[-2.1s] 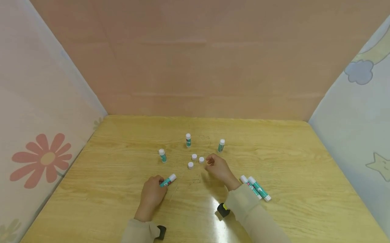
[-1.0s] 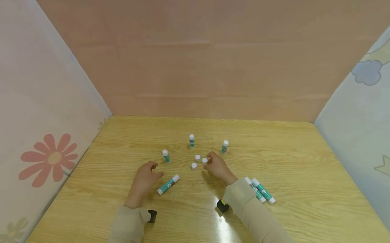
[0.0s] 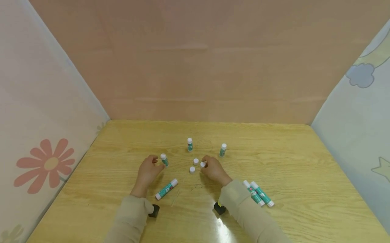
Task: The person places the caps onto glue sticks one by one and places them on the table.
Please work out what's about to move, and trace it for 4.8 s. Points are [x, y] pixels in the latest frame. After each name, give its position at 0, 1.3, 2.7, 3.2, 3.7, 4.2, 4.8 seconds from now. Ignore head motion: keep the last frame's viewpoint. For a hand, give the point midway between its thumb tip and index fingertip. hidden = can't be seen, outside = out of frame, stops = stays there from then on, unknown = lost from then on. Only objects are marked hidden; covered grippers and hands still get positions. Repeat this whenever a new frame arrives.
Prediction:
green and white glue stick: [165, 160] [164, 160] [176, 166] [179, 169] [180, 170] [184, 172] [187, 174]
white glue stick cap: [203, 165] [205, 170] [203, 175] [204, 175] [203, 172] stops
left hand: [163, 163] [166, 163] [180, 169] [182, 172] [185, 173] [189, 175] [192, 176]
right hand: [204, 168] [207, 173] [207, 178] [207, 177] [206, 174] stops

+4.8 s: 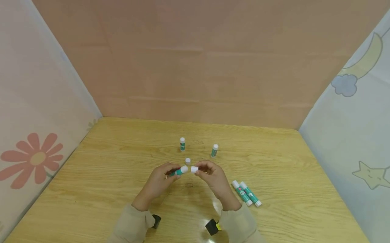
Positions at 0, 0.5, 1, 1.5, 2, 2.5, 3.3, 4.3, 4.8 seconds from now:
green and white glue stick: [178, 172] [178, 174] [180, 175] [181, 177] [183, 178] [184, 178] [185, 178] [171, 170] [161, 171]
white glue stick cap: [194, 169] [194, 171] [193, 173] [192, 174] [191, 177] [191, 176] [192, 177] [175, 166] [166, 166]
left hand: [183, 175] [184, 177] [186, 178] [186, 180] [188, 181] [188, 180] [190, 181] [174, 175] [165, 174]
right hand: [198, 171] [197, 173] [196, 174] [195, 176] [194, 178] [194, 178] [197, 178] [198, 179] [201, 178]

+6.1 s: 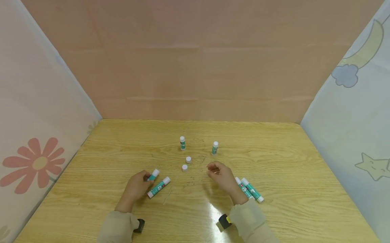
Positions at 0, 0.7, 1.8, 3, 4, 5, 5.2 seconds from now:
left hand: [153, 181] [151, 183] [153, 181] [172, 173] [180, 170] [187, 171] [188, 171]
right hand: [210, 172] [214, 167] [215, 163] [218, 160] [219, 157] stops

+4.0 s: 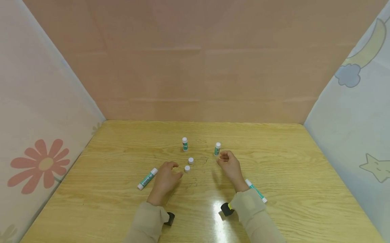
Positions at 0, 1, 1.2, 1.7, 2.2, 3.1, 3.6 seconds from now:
green and white glue stick: [218, 149] [218, 149] [218, 149] [218, 149] [217, 148] [214, 152] [214, 160]
white glue stick cap: [187, 169] [187, 169] [187, 169] [187, 168] [188, 168] [190, 173] [191, 176]
left hand: [183, 171] [189, 172] [190, 172] [192, 171] [193, 171] [195, 176] [196, 179]

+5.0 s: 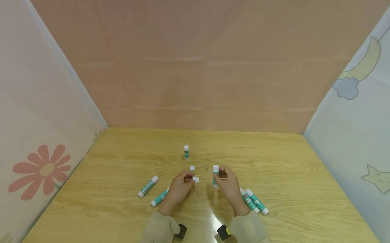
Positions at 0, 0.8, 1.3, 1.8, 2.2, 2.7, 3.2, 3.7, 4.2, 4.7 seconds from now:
green and white glue stick: [216, 175] [214, 180] [213, 182] [212, 184] [211, 186] [211, 187] [210, 188] [210, 190] stops
white glue stick cap: [196, 180] [198, 179] [198, 179] [200, 180] [200, 181] [201, 182] [202, 184] [203, 186] stops
left hand: [197, 180] [199, 180] [200, 180] [201, 181] [201, 181] [202, 182] [203, 184] [205, 186] stops
right hand: [218, 174] [213, 182] [211, 185] [211, 188] [210, 189] [210, 190] [209, 192] [209, 193] stops

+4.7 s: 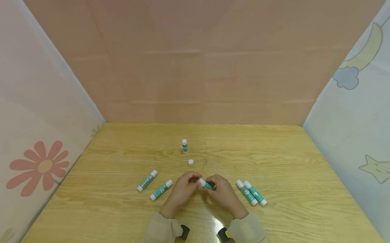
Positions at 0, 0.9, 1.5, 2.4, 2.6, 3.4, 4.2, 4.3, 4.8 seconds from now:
green and white glue stick: [208, 186] [211, 187] [214, 188] [221, 188] [221, 188] [221, 186] hidden hidden hidden
white glue stick cap: [202, 182] [205, 183] [209, 183] [215, 184] [216, 184] [216, 182] [214, 180] hidden hidden
left hand: [204, 182] [205, 184] [204, 185] [203, 184] [203, 183] [201, 182] [196, 176] [195, 175] [191, 168]
right hand: [208, 189] [210, 191] [215, 192] [222, 192] [223, 191] [222, 187] [211, 177] [210, 176] [206, 173]

